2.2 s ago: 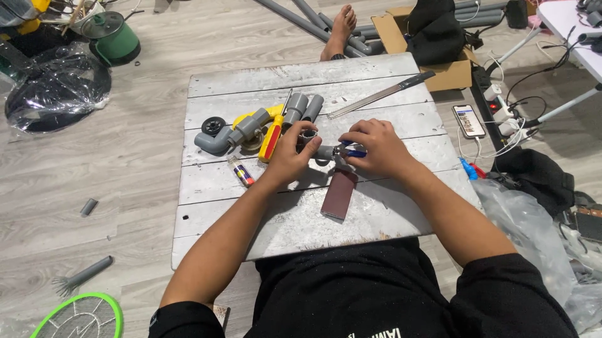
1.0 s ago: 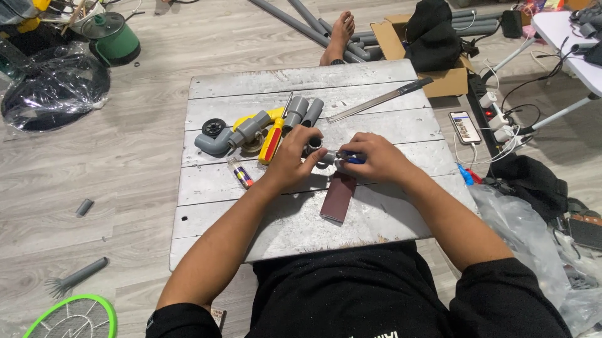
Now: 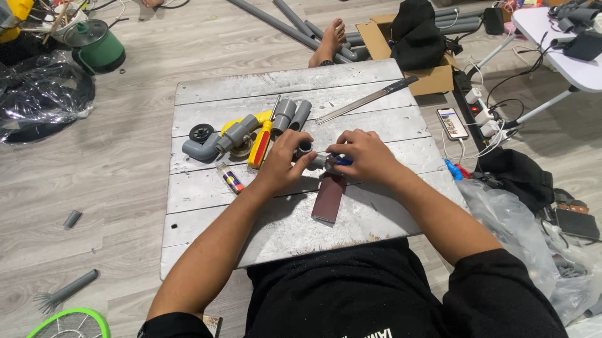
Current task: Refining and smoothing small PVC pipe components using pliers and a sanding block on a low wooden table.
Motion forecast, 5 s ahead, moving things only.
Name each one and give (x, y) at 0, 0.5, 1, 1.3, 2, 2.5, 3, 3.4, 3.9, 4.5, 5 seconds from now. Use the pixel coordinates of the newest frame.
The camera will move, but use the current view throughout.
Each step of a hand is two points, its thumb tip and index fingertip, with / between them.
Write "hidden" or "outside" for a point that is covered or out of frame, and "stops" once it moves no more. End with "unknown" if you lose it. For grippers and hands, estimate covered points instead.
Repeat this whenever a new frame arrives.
gray PVC pipe fitting: (308, 154) (304, 150) (307, 152) (309, 156) (300, 149) (302, 147) (291, 140) (294, 141) (297, 145) (294, 142) (298, 147)
blue-handled pliers: (340, 160) (339, 158) (341, 159) (340, 164) (340, 159) (340, 157) (337, 145) (338, 149) (338, 152) (339, 151) (338, 156)
left hand: (314, 153)/(311, 139) (312, 149)/(308, 136) (314, 151)/(310, 137) (315, 154)/(312, 140) (306, 144)/(304, 131) (307, 143)/(304, 131) (295, 133)/(291, 122) (298, 136)/(286, 122) (305, 144)/(293, 130) (299, 138)/(288, 126) (307, 147)/(295, 130)
right hand: (334, 169)/(329, 150) (334, 165)/(334, 151) (336, 167)/(330, 148) (335, 173)/(329, 156) (331, 168)/(329, 156) (333, 169)/(338, 149) (337, 158)/(329, 133) (339, 160)/(326, 136) (335, 159)/(330, 139) (332, 162)/(328, 142) (333, 165)/(327, 149)

